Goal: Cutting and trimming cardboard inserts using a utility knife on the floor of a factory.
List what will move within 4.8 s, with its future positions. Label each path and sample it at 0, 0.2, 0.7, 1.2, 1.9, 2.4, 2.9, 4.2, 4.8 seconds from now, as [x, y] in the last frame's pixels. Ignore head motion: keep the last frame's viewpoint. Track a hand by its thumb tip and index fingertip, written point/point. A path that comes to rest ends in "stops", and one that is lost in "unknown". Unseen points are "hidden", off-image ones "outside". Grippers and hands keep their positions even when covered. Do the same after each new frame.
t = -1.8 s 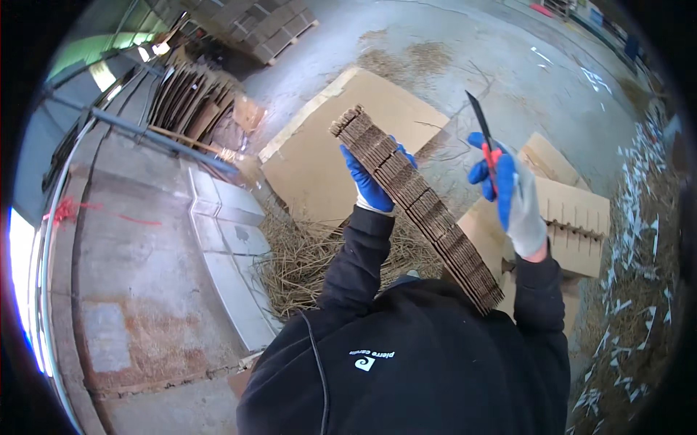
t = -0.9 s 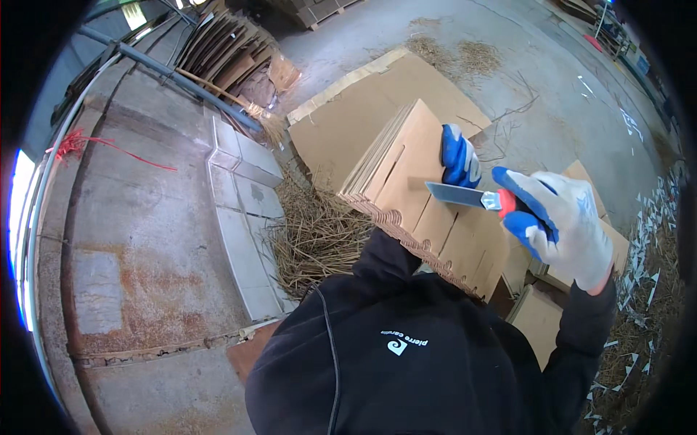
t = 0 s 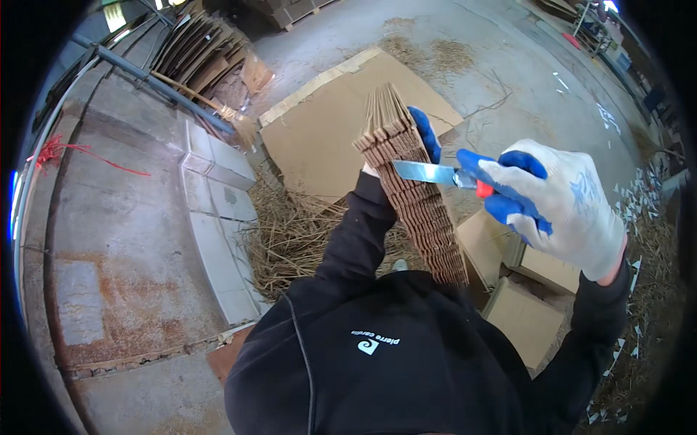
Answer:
stack of slotted cardboard inserts: [412, 185] [434, 172] [444, 169] [446, 169] [454, 177] [422, 226] [366, 237] [402, 242] [460, 232]
red and black utility knife: [481, 185] [507, 179] [538, 174] [534, 174] [528, 201] [525, 242] [467, 272] [455, 279] [532, 241]
left hand: [376, 116]/[412, 115] [379, 116]/[420, 100] [427, 114]/[429, 112] [442, 130]/[425, 116] [446, 195]/[414, 143] [412, 202]/[411, 181] [363, 194]/[394, 191] [412, 201]/[437, 213] [485, 211]/[483, 192]
right hand: [521, 214]/[493, 167] [544, 206]/[519, 161] [563, 199]/[550, 161] [551, 196]/[540, 158] [528, 219]/[541, 180] [532, 254]/[534, 220] [493, 291]/[482, 254] [486, 295]/[475, 255] [533, 253]/[532, 219]

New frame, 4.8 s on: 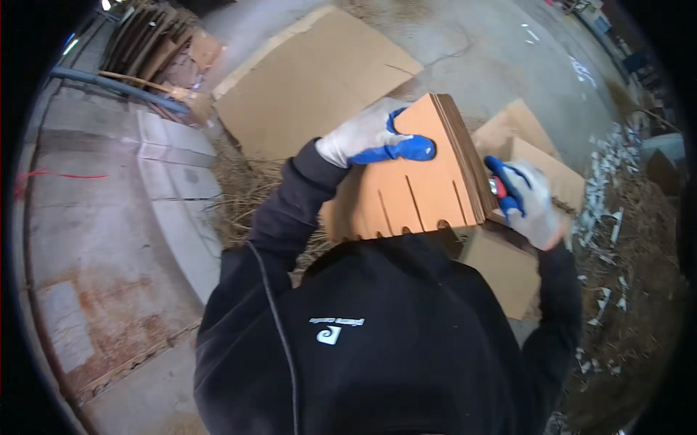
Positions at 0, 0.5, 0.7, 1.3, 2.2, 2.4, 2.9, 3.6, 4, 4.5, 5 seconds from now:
stack of slotted cardboard inserts: [408, 179] [397, 175] [343, 164] [294, 162] [366, 135] [394, 138] [399, 143] [344, 152] [311, 176] [330, 171] [361, 168]
red and black utility knife: [498, 186] [475, 194] [416, 188] [355, 180] [458, 115] [482, 121] [499, 153] [423, 153] [388, 165] [426, 163] [437, 161]
left hand: [433, 153]/[434, 133] [397, 131]/[425, 131] [351, 111]/[380, 137] [310, 105]/[348, 115] [341, 68]/[374, 67] [393, 66]/[413, 77] [445, 82]/[414, 93] [326, 75]/[368, 91] [335, 105]/[380, 125] [340, 114]/[385, 131] [352, 109]/[391, 118]
right hand: [501, 199]/[496, 161] [474, 212]/[472, 163] [433, 214]/[432, 162] [392, 205]/[385, 147] [480, 138]/[472, 94] [493, 136]/[479, 104] [498, 141]/[487, 114] [440, 178]/[431, 126] [409, 191]/[403, 137] [443, 189]/[443, 141] [447, 188]/[443, 137]

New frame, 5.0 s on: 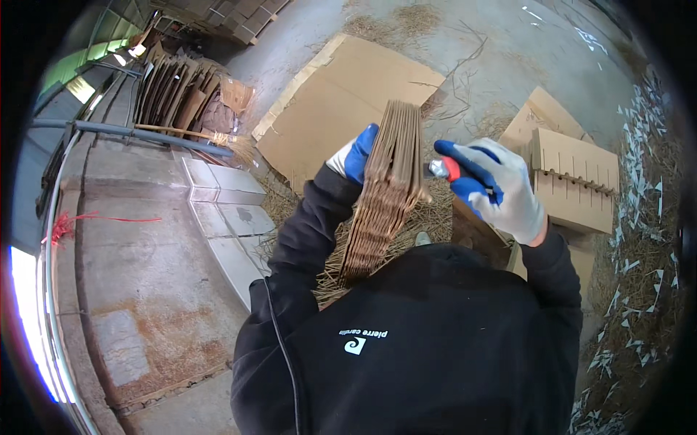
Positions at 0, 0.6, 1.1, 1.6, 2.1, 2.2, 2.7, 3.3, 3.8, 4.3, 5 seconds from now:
stack of slotted cardboard inserts: [389, 187] [359, 202] [364, 191] [375, 198] [365, 199] [371, 195] [358, 202] [337, 177] [342, 172] [338, 177] [333, 187]
red and black utility knife: [450, 169] [425, 185] [451, 164] [441, 176] [438, 173] [443, 167] [437, 183] [412, 133] [425, 119] [414, 135] [403, 134]
left hand: [370, 135]/[408, 136] [367, 148]/[405, 157] [408, 176]/[403, 159] [384, 154]/[406, 147] [390, 172]/[397, 161] [398, 163]/[399, 158] [341, 145]/[376, 151] [345, 119]/[365, 125] [338, 107]/[360, 114] [333, 111]/[357, 115] [334, 127]/[361, 129]
right hand: [462, 192]/[452, 145] [445, 205]/[431, 159] [477, 185]/[463, 142] [454, 192]/[443, 154] [454, 195]/[449, 157] [456, 189]/[453, 152] [452, 203]/[440, 156] [377, 192]/[382, 107] [381, 142]/[371, 120] [374, 164]/[369, 128] [368, 149]/[361, 133]

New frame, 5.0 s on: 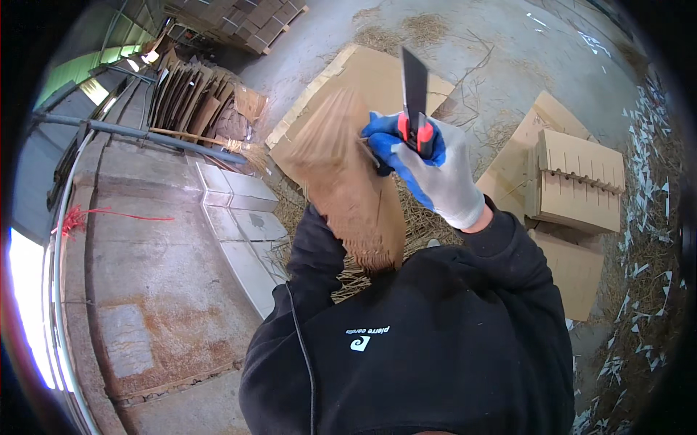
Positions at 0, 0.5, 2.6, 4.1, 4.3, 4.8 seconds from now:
red and black utility knife: [415, 128] [420, 131] [412, 79] [373, 91] [358, 141] [368, 96]
left hand: [351, 125]/[375, 128] [339, 129]/[365, 129] [315, 126]/[335, 128] [346, 123]/[365, 123] stops
right hand: [383, 140]/[377, 128] [393, 145]/[392, 129] [385, 107]/[372, 84] [354, 111]/[351, 93] [350, 139]/[343, 117] [350, 119]/[346, 104]

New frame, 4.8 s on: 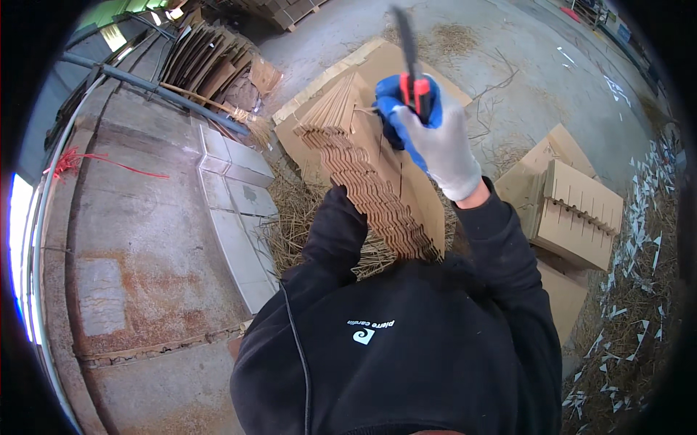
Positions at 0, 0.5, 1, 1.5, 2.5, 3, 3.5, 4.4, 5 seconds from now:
stack of slotted cardboard inserts: [375, 174] [377, 178] [377, 176] [375, 178] [393, 167] [395, 178] [387, 167] [396, 170] [394, 171]
red and black utility knife: [415, 89] [408, 96] [425, 103] [432, 98] [453, 96] [475, 119] [470, 111] [447, 84] [455, 99]
right hand: [392, 106]/[390, 92] [364, 143]/[368, 97] [397, 109]/[388, 80] [404, 111]/[400, 94] [415, 116]/[417, 100] [430, 126]/[429, 112] [423, 140]/[431, 92] [435, 98]/[426, 75] [411, 114]/[417, 82]

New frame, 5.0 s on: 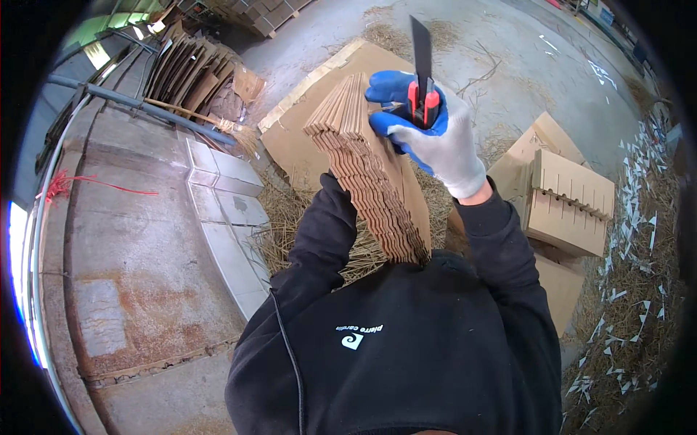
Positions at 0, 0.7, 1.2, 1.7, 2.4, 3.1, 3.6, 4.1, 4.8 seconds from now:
stack of slotted cardboard inserts: [372, 174] [368, 179] [368, 147] [448, 149] [479, 206] [494, 206] [501, 195] [508, 199] [463, 223]
red and black utility knife: [424, 98] [458, 105] [475, 214] [516, 187] [516, 212] [526, 203] [556, 224] [537, 223] [490, 228]
left hand: [355, 112]/[374, 123] [332, 119]/[354, 129] [313, 91]/[342, 82] [435, 135]/[425, 122] [478, 203]/[470, 185] [496, 210]/[485, 180] [499, 208]/[486, 178] [506, 209]/[491, 182] [454, 184]/[451, 184]
right hand: [379, 117]/[383, 84] [410, 109]/[406, 91] [469, 197]/[464, 190] [528, 173]/[513, 158] [510, 201]/[506, 195] [522, 199]/[512, 194] [547, 225]/[560, 209] [522, 224]/[533, 210] [478, 228]/[485, 223]

